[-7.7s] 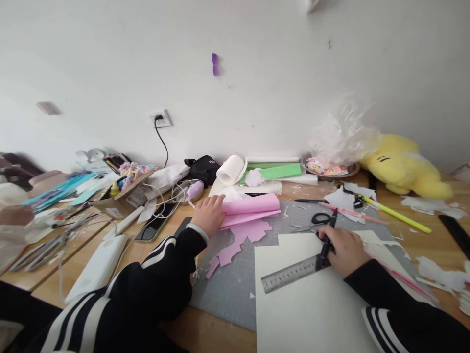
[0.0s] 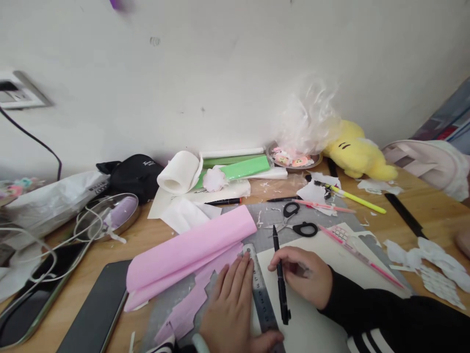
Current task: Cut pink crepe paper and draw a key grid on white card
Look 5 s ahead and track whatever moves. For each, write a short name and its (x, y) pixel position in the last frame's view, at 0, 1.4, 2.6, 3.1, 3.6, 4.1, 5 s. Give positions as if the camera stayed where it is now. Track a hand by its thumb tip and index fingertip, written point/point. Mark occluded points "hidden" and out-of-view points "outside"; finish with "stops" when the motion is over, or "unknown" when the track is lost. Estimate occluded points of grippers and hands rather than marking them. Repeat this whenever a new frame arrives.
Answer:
black marker pen: (281, 275) (292, 276) (296, 281) (295, 282) (294, 283) (294, 286) (299, 300)
left hand: (279, 336)/(255, 263) (269, 321)/(257, 264) (273, 329)/(259, 267) stops
right hand: (287, 270)/(272, 268) (274, 269)/(264, 255) (271, 272)/(263, 265) (271, 273)/(263, 266) (271, 273)/(262, 267) (272, 276)/(261, 268) (276, 288)/(264, 283)

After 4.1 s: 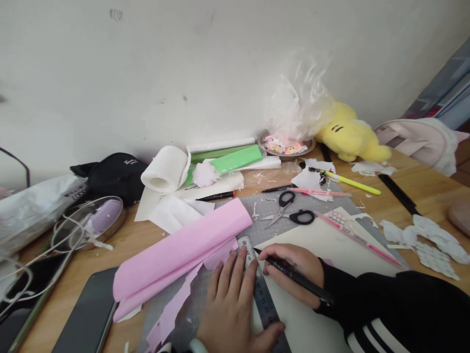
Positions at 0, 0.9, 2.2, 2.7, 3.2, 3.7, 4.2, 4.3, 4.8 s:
black marker pen: (295, 277) (300, 291) (306, 297) (308, 266) stops
left hand: (273, 321)/(257, 260) (273, 321)/(257, 261) (272, 318)/(257, 261) (272, 319)/(254, 262) (266, 316)/(256, 267) stops
right hand: (271, 269)/(259, 262) (275, 281)/(264, 277) (276, 285)/(268, 288) (276, 260)/(271, 259) (275, 260)/(271, 253) (274, 267)/(283, 267) stops

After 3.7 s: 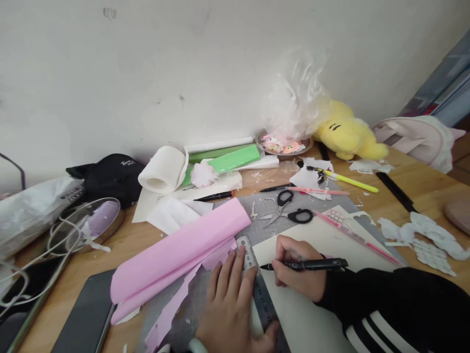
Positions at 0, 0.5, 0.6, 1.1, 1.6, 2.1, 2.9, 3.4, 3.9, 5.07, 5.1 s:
black marker pen: (305, 265) (304, 265) (303, 265) (304, 264) (305, 260) (306, 256) (309, 245) (309, 243) (310, 240) (307, 235) (308, 235)
steel ruler: (263, 296) (263, 297) (264, 297) (264, 297) (264, 297) (263, 298) (263, 297) (263, 297) (262, 297) (286, 298) (287, 298)
left hand: (267, 316)/(257, 269) (270, 317)/(257, 269) (271, 317)/(257, 268) (272, 317)/(258, 269) (271, 316)/(257, 269) (271, 317)/(257, 269) (273, 318)/(257, 269) (272, 318)/(258, 270) (268, 316)/(258, 269) (295, 321)/(275, 264) (295, 321)/(275, 264)
right hand: (273, 266)/(282, 266) (273, 265)/(282, 265) (273, 266)/(281, 266) (275, 264)/(282, 264) (276, 263)/(283, 261) (277, 260)/(285, 258) (282, 251)/(290, 250) (285, 246)/(292, 247) (287, 245)/(295, 245) (279, 233)/(284, 238) (279, 234)/(284, 238)

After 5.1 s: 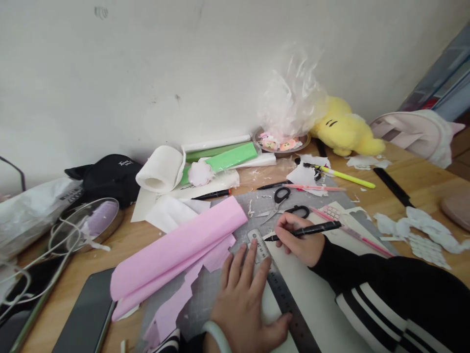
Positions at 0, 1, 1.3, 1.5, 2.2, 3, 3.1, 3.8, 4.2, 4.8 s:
black marker pen: (303, 231) (304, 234) (304, 234) (305, 235) (311, 225) (307, 228) (307, 228) (305, 229) (307, 238) (307, 236)
left hand: (291, 316)/(272, 260) (287, 315)/(271, 261) (288, 317)/(272, 262) (291, 317)/(272, 261) (290, 318)/(274, 261) (294, 326)/(274, 261) (294, 326)/(274, 261) (298, 333)/(275, 261) unknown
right hand: (275, 231)/(280, 235) (282, 238)/(288, 243) (282, 238)/(289, 242) (282, 239)/(289, 243) (286, 228)/(290, 232) (280, 225)/(284, 233) (280, 225)/(284, 233) (278, 225)/(281, 232) (279, 230)/(283, 237) (285, 238)/(291, 245)

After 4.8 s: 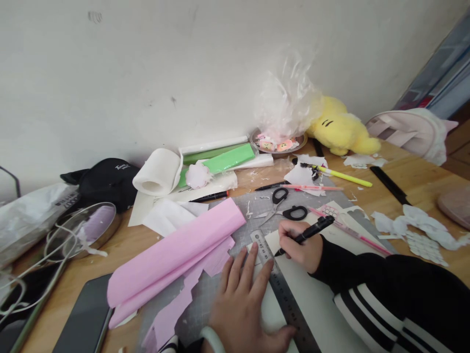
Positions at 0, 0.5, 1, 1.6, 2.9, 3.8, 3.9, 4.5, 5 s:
black marker pen: (304, 236) (302, 238) (296, 247) (323, 234) (301, 245) (299, 236) (300, 236) (297, 235) (295, 235)
steel ruler: (283, 293) (285, 302) (294, 322) (283, 285) (266, 254) (268, 251) stops
left hand: (294, 328)/(274, 261) (281, 327)/(278, 310) (290, 335)/(288, 302) (253, 285)/(257, 287) (248, 280)/(260, 260) (259, 285)/(264, 258) (260, 288)/(265, 260) (266, 293)/(268, 259) (267, 296)/(271, 261)
right hand: (283, 238)/(289, 246) (271, 233)/(268, 238) (271, 248)/(264, 243) (281, 226)/(277, 222) (269, 246)/(264, 242) (273, 232)/(263, 229) (273, 232)/(264, 229) (273, 234)/(264, 231) (271, 232)/(272, 231)

